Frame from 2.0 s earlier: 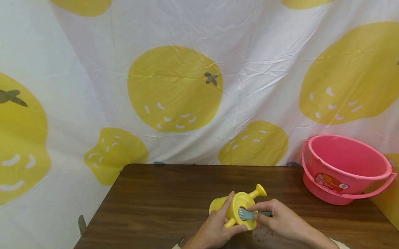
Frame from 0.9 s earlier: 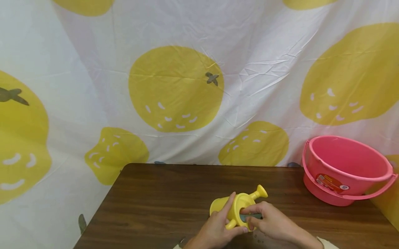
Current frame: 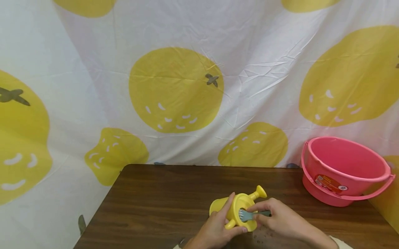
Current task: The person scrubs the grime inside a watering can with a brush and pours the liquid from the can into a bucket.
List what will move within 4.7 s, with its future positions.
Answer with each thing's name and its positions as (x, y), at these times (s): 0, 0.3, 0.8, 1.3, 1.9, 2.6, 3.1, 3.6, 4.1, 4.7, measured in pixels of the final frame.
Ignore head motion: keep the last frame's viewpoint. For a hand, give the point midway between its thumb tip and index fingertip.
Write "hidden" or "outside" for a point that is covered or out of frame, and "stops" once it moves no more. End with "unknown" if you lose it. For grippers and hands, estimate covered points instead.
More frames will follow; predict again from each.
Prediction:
blue scrub brush with white bristles: (251, 216) (252, 216) (255, 215) (256, 215) (262, 215) (266, 214) (269, 213) (275, 212) (286, 203) (295, 191)
right hand: (248, 210) (249, 210) (252, 210) (255, 210) (259, 210) (264, 209) (267, 208) (273, 207) (285, 196) (294, 184)

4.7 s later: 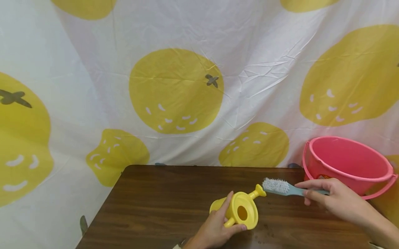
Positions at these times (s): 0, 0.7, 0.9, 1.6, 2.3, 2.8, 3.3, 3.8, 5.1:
blue scrub brush with white bristles: (295, 191) (293, 193) (290, 196) (282, 203) (280, 209) (279, 211) (278, 212) (276, 215) (276, 217)
right hand: (295, 185) (292, 187) (289, 190) (283, 197) (282, 203) (280, 208) (278, 212) stops

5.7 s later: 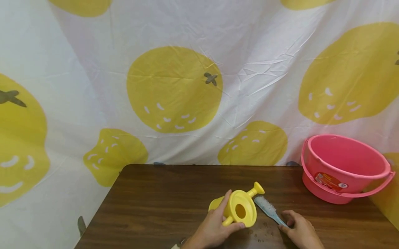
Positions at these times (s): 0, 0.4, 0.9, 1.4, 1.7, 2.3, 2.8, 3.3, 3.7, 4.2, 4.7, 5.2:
yellow toy watering can: (234, 207) (234, 207) (234, 206) (233, 206) (233, 206) (234, 207) (234, 205) (243, 189) (255, 171) (267, 155) (288, 144) (304, 138)
left hand: (238, 201) (238, 200) (238, 200) (238, 200) (238, 200) (239, 200) (238, 198) (244, 181) (257, 165) (273, 148) (298, 140) (320, 137)
right hand: (277, 214) (291, 199) (331, 177) (366, 164) (368, 160) (360, 167) (365, 169) (365, 170) (367, 168) (371, 167) stops

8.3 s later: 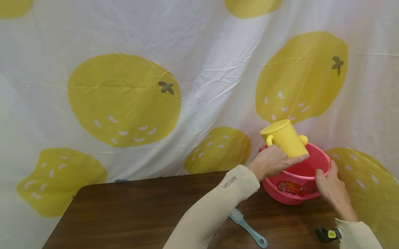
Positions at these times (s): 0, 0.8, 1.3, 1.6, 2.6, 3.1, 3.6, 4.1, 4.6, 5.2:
yellow toy watering can: (286, 140) (290, 141) (289, 142) (288, 144) (288, 143) (281, 139) (271, 136) (255, 142) (235, 156) (221, 171)
left hand: (289, 156) (293, 158) (290, 159) (288, 160) (289, 160) (286, 154) (286, 148) (270, 145) (242, 152) (218, 163)

